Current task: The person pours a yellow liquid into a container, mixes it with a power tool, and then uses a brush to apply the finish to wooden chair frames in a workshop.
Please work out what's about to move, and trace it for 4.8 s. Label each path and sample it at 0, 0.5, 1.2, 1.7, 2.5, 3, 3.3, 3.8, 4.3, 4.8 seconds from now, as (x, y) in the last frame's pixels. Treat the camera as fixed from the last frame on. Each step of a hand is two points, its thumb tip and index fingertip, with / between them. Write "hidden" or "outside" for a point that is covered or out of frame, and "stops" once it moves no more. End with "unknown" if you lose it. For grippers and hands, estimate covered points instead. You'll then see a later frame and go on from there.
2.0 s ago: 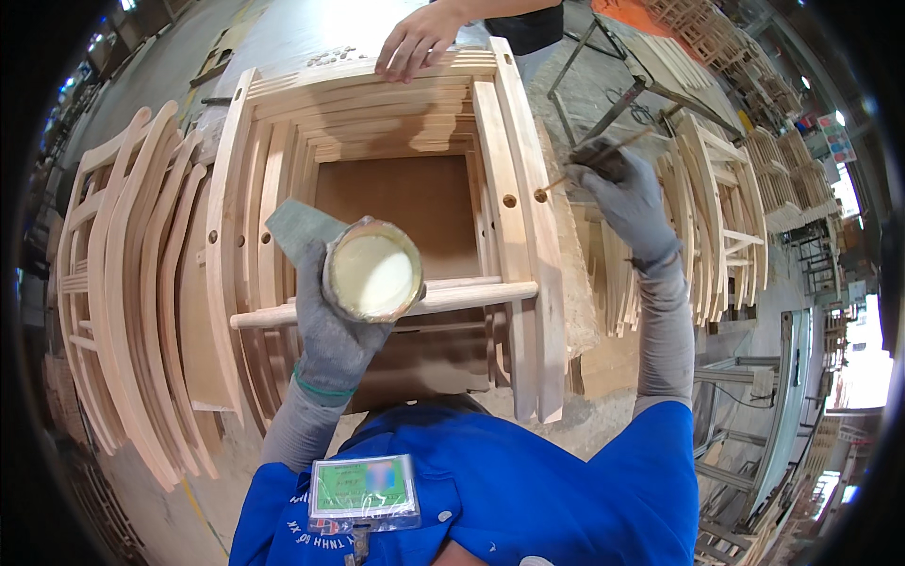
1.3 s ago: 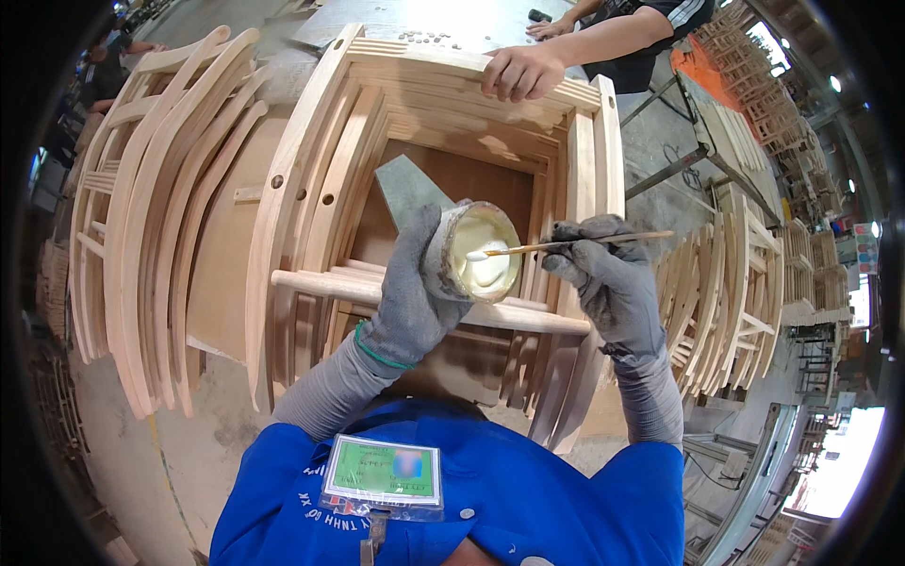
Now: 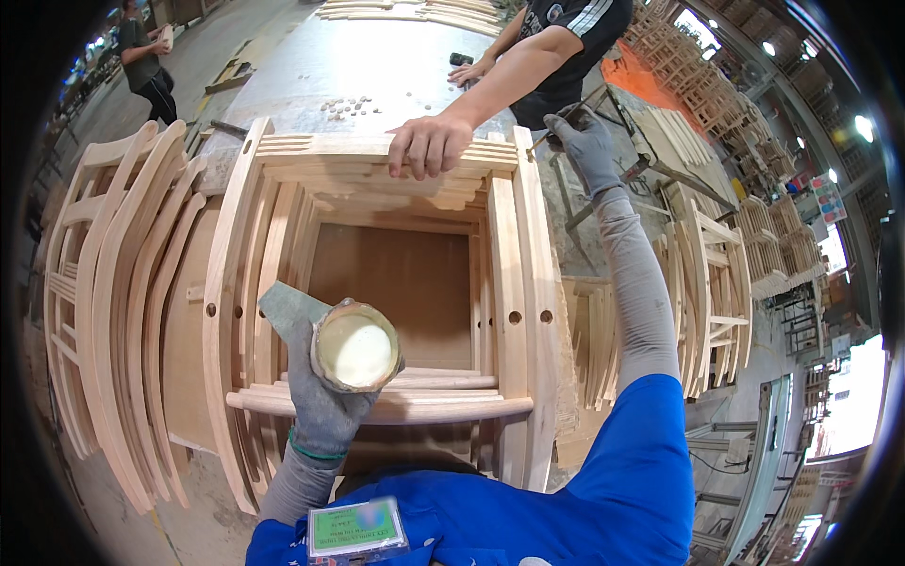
cup of white glue: (355, 348) (302, 374) (252, 413) (232, 400) (177, 369) (177, 371) (171, 371) (170, 471) (159, 542) (132, 548)
thin wooden glue brush: (566, 119) (559, 109) (325, 425) (274, 344) (275, 83) (238, 98) (239, 97) (207, 116) hidden hidden
flat grey-green scraper: (288, 307) (232, 343) (183, 375) (174, 369) (133, 353) (132, 354) (129, 361) (133, 476) (134, 544) hidden
left hand: (294, 326)/(345, 306) (240, 363)/(287, 330) (202, 392)/(240, 366) (190, 384)/(218, 358) (138, 370)/(164, 333) (137, 373)/(165, 337) (134, 377)/(158, 339) (143, 490)/(151, 442) (142, 552)/(138, 521) unknown
right hand: (551, 117)/(557, 120) (540, 119)/(545, 120) (319, 442)/(303, 420) (276, 325)/(270, 323) (257, 81)/(277, 81) (230, 117)/(237, 115) (227, 119)/(241, 113) (186, 118)/(196, 117) unknown

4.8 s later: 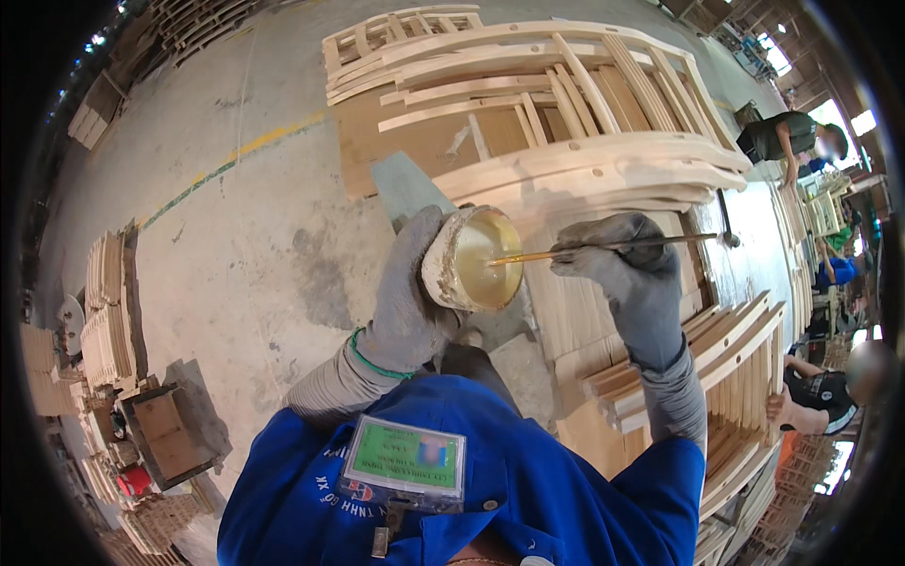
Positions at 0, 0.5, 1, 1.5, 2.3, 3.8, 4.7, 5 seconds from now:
cup of white glue: (474, 260) (488, 161) (469, 108) (428, 88) (452, 61) (435, 13) outside outside
thin wooden glue brush: (605, 248) (544, 176) (628, 164) (612, 154) (613, 157) (551, 6) (549, 2) outside
flat grey-green scraper: (406, 188) (450, 111) (449, 67) (417, 49) (447, 22) outside outside outside
left hand: (443, 244)/(451, 215) (494, 176)/(475, 139) (445, 82)/(471, 97) (410, 61)/(439, 77) (437, 30)/(469, 49) outside/(450, 11) outside outside
right hand: (594, 258)/(586, 241) (575, 174)/(560, 168) (621, 154)/(622, 156) (591, 140)/(599, 153) (599, 149)/(604, 152) (534, 7)/(541, 10) (534, 3)/(538, 4) outside

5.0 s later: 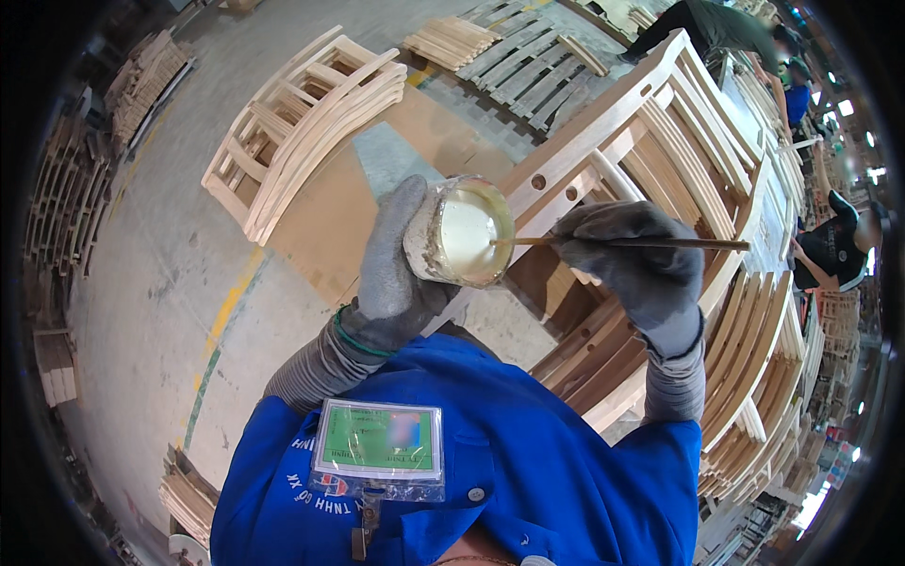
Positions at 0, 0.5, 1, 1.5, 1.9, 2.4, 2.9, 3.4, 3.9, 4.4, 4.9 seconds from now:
cup of white glue: (460, 232) (514, 215) (536, 173) (522, 161) (511, 170) (545, 182) (562, 225) (590, 244) (563, 224) (560, 223) (541, 218)
thin wooden glue brush: (619, 242) (603, 201) (715, 101) (692, 88) (688, 81) (723, 176) (680, 240) (743, 262) (780, 249) (766, 228) (768, 246)
flat grey-green scraper: (387, 157) (461, 142) (495, 105) (477, 96) (463, 103) (490, 101) (515, 138) (569, 169) (537, 151) (534, 146) (510, 136)
left hand: (413, 186)/(474, 185) (453, 170)/(519, 173) (496, 127)/(548, 137) (480, 133)/(523, 133) (464, 131)/(515, 131) (499, 124)/(552, 139) (523, 166)/(575, 183) (566, 186)/(611, 215) (531, 170)/(580, 192) (528, 172)/(578, 189) (500, 160)/(563, 178)
right hand: (577, 260)/(580, 237) (637, 191)/(610, 186) (718, 86)/(710, 92) (677, 84)/(674, 85) (674, 74)/(671, 80) (713, 189)/(712, 163) (708, 240)/(694, 225) (766, 266)/(749, 262) (777, 234)/(776, 241) (758, 223)/(763, 227) (757, 236)/(764, 246)

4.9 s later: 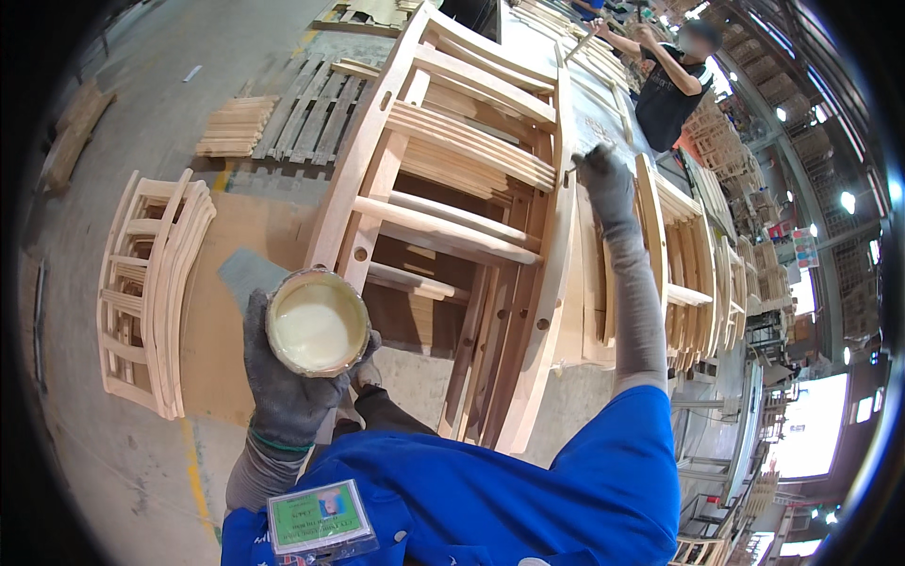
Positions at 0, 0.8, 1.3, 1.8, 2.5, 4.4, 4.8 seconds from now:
cup of white glue: (318, 324) (278, 445) (345, 472) (561, 460) (677, 342) (691, 284) (680, 275)
thin wooden glue brush: (591, 160) (558, 366) (534, 374) (641, 465) (692, 431) (712, 261) (692, 252)
flat grey-green scraper: (249, 273) (221, 413) (298, 454) (556, 448) (681, 318) (680, 272) (666, 260)
left hand: (254, 300)/(316, 272) (226, 432)/(277, 401) (304, 470)/(358, 434) (549, 458)/(578, 436) (678, 325)/(685, 328) (686, 277)/(688, 266) (673, 269)/(675, 258)
right hand: (574, 158)/(587, 162) (541, 378)/(555, 358) (494, 393)/(522, 363) (641, 458)/(648, 450) (691, 429)/(695, 426) (713, 261)/(710, 256) (698, 246)/(692, 247)

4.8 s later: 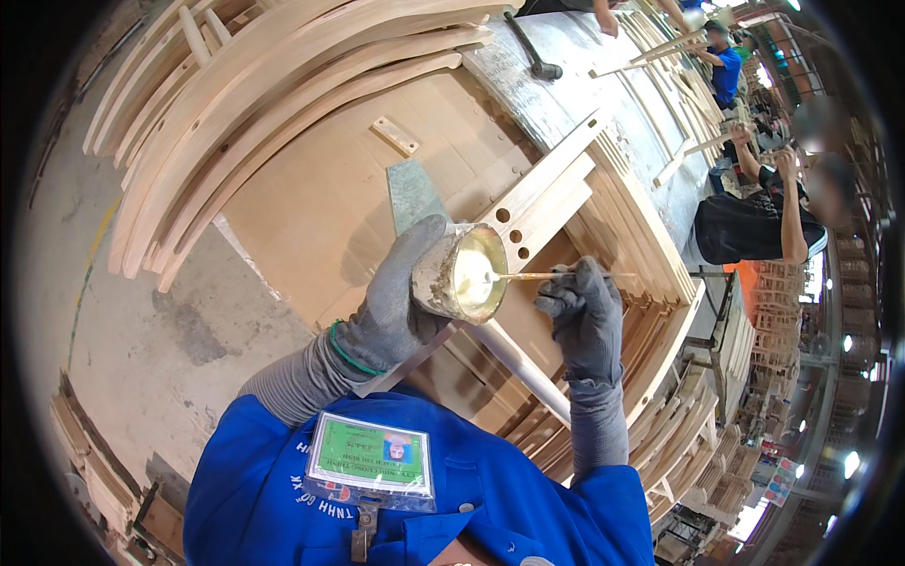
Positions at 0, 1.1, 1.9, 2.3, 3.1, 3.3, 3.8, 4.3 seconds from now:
cup of white glue: (461, 273) (416, 234) (501, 319) (549, 373) (533, 368) (532, 370) (541, 349) (556, 314)
thin wooden glue brush: (563, 276) (568, 211) (616, 349) (605, 397) (683, 405) (681, 406) (674, 420) (653, 370)
flat grey-green scraper: (416, 194) (363, 169) (462, 221) (550, 310) (542, 310) (540, 312) (535, 274) (535, 219)
left hand: (427, 228)/(476, 230) (375, 195)/(430, 190) (475, 259)/(527, 269) (539, 326)/(573, 343) (529, 330)/(556, 336) (528, 331)/(556, 337) (526, 299)/(564, 311) (544, 257)/(582, 270)
right hand: (586, 273)/(572, 266) (535, 209)/(541, 205) (631, 358)/(635, 343) (630, 399)/(622, 388) (670, 400)/(670, 402) (672, 401)/(673, 401) (682, 426)/(689, 418) (638, 371)/(650, 357)

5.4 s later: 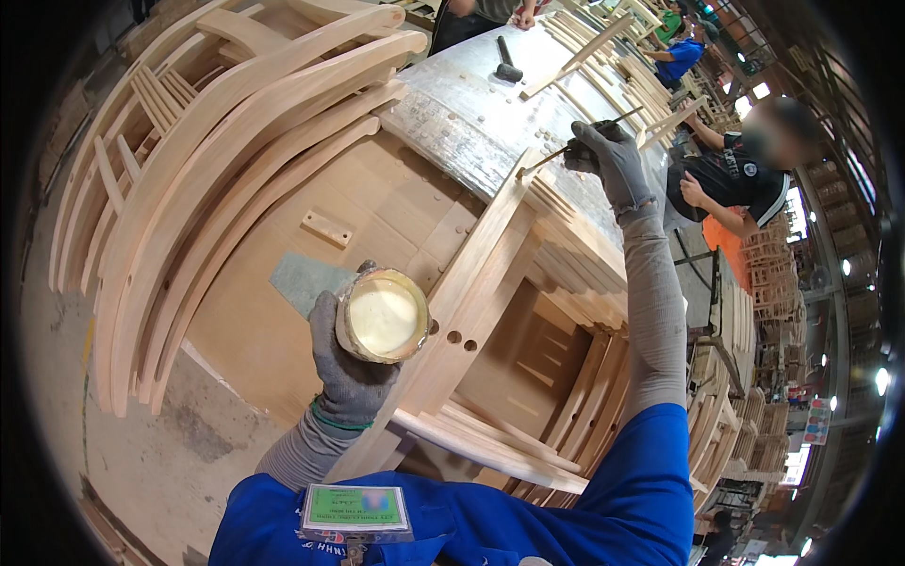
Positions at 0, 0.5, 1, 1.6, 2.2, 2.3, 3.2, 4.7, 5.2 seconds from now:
cup of white glue: (382, 317) (381, 317) (383, 316) (472, 382) (554, 420) (561, 419) (569, 399) (535, 393) (419, 482)
thin wooden glue brush: (583, 139) (561, 132) (579, 122) (652, 400) (647, 408) (657, 420) (665, 362) (710, 326) (710, 364)
flat grey-green scraper: (307, 280) (306, 282) (308, 278) (377, 326) (513, 368) (526, 367) (555, 347) (513, 340) (343, 457)
left hand: (318, 298)/(368, 269) (317, 302)/(364, 272) (317, 296)/(370, 273) (392, 356)/(470, 325) (522, 387)/(573, 378) (534, 387)/(579, 379) (555, 363)/(585, 367) (509, 358)/(553, 357) (348, 474)/(419, 441)
right hand: (580, 125)/(579, 132) (543, 138)/(546, 141) (552, 126)/(555, 130) (607, 420)/(616, 396) (674, 402)/(664, 395) (673, 419)/(670, 410) (685, 362)/(674, 358) (707, 320)/(706, 328) (696, 357)/(697, 349)

